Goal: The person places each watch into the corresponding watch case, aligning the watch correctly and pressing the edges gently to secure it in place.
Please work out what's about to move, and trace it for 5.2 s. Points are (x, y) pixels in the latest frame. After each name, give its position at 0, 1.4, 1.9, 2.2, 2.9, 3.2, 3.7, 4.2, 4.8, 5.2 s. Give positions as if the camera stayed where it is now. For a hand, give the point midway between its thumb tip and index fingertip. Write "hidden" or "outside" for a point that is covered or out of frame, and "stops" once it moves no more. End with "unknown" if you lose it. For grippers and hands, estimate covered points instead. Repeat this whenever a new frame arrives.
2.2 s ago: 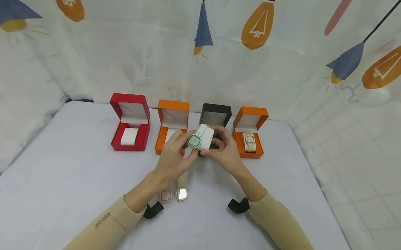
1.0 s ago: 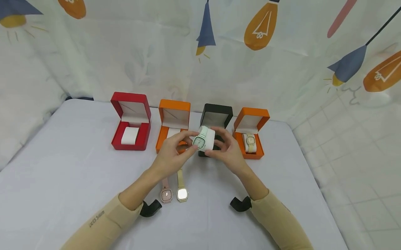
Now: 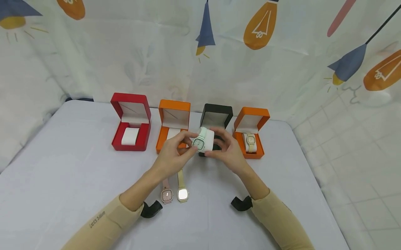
mint green watch: (199, 142) (200, 142) (204, 147) (205, 149) (202, 151) (202, 152) (203, 151) stops

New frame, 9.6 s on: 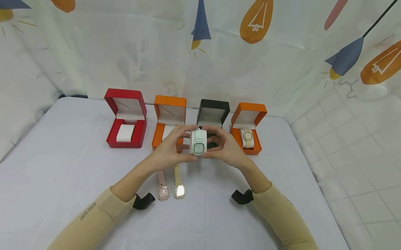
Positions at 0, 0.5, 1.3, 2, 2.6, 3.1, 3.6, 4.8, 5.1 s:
mint green watch: (199, 147) (198, 146) (198, 146) (197, 146) (195, 145) (194, 142) (196, 140) (210, 134) (210, 135)
white watch pillow: (200, 140) (200, 141) (199, 141) (198, 141) (196, 142) (196, 141) (197, 139) (210, 133) (210, 134)
left hand: (191, 144) (193, 148) (193, 148) (192, 147) (190, 146) (189, 143) (191, 140) (183, 139) (182, 140)
right hand: (195, 143) (195, 143) (194, 144) (193, 144) (192, 144) (190, 143) (191, 142) (207, 134) (206, 135)

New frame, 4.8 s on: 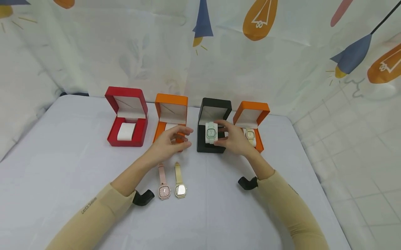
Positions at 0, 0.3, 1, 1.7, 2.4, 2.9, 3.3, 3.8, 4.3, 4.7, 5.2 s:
white watch pillow: (170, 126) (170, 126) (170, 126) (170, 126) (170, 126) (170, 126) (170, 126) (170, 126) (171, 135) stops
left hand: (184, 138) (183, 140) (183, 142) (183, 143) (182, 143) (180, 137) (174, 136) (171, 139) (170, 138) (168, 135) (164, 133)
right hand: (208, 133) (208, 134) (210, 134) (207, 136) (205, 137) (206, 135) (202, 140) (195, 151) (188, 162) (185, 168) (183, 172)

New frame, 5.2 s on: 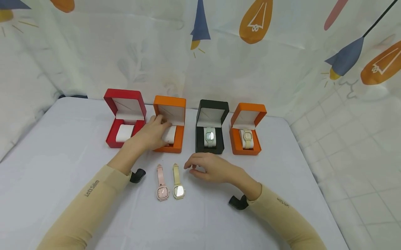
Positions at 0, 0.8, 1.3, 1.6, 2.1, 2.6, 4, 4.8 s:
right hand: (182, 173) (181, 175) (181, 176) (181, 177) (180, 178) (180, 180) (175, 182) (169, 190)

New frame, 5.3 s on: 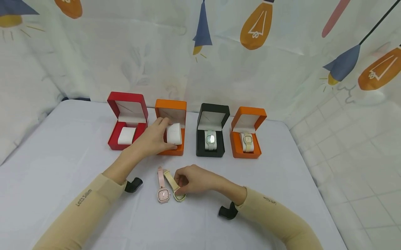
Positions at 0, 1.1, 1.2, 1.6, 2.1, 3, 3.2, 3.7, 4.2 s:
pale yellow watch: (176, 190) (180, 180) (180, 178) (184, 173) (186, 169) (192, 159) (191, 160) (191, 159) (193, 156)
left hand: (167, 137) (166, 137) (166, 137) (167, 138) (167, 137) (169, 136) (169, 137) (170, 139) (173, 142)
right hand: (170, 193) (173, 181) (173, 180) (176, 174) (179, 169) (185, 158) (185, 158) (185, 157) (186, 153)

